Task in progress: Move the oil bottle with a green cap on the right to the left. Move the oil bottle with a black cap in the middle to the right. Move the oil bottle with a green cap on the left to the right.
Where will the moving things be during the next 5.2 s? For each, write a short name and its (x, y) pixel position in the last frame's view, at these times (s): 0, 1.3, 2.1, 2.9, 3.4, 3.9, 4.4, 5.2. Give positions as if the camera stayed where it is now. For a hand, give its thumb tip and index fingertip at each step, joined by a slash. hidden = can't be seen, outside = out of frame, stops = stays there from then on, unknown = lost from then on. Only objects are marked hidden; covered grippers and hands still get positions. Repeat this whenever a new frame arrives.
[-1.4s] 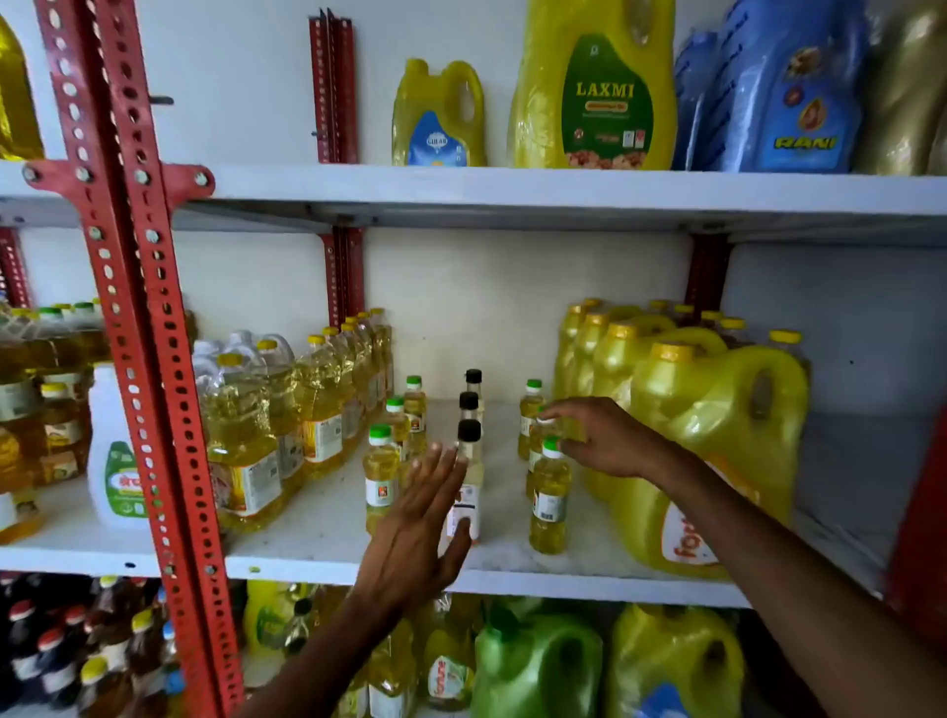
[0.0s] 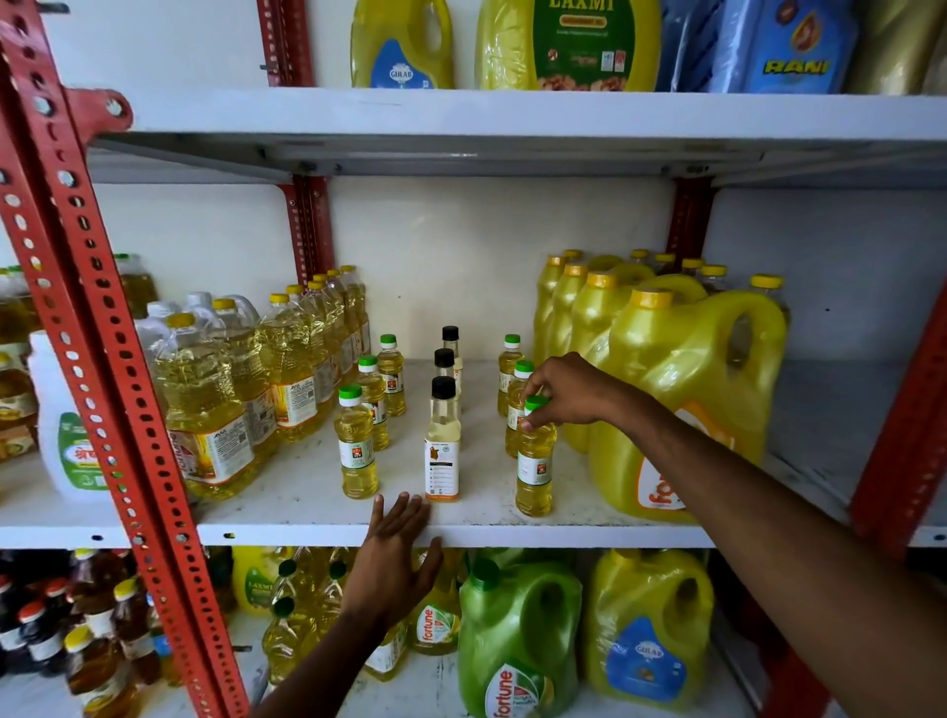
small oil bottle with black cap: (442, 441) (442, 441) (442, 441) (444, 447) (440, 447) (439, 459) (439, 461) (432, 465)
left hand: (443, 538)/(427, 494) (442, 538)/(426, 494) (420, 545)/(406, 497) (396, 548)/(387, 498) (397, 550)/(388, 498) (397, 550)/(388, 499) (386, 550)/(369, 492) (321, 547)/(310, 494)
right hand: (521, 428)/(523, 404) (518, 432)/(541, 420) (489, 397)/(507, 362) (432, 393)/(436, 386) (438, 414)/(431, 388) (438, 422)/(432, 396) (434, 426)/(425, 395) (346, 405)/(335, 396)

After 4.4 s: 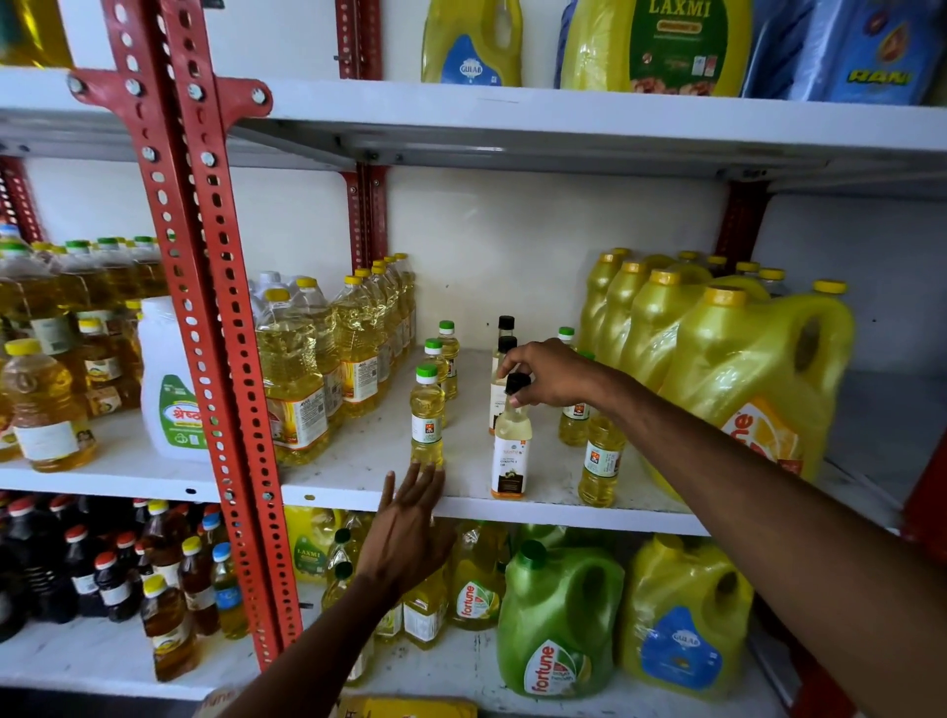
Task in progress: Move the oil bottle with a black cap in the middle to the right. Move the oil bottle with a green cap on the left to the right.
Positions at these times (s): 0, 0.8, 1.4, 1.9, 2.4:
small oil bottle with green cap: (426, 420) (426, 419) (425, 422) (420, 432) (415, 436)
left hand: (459, 519)/(440, 466) (396, 513)/(383, 464) stops
right hand: (513, 405)/(502, 377) (425, 383)/(413, 374) (415, 391)/(416, 374) (412, 399)/(412, 382) (406, 404)/(405, 386)

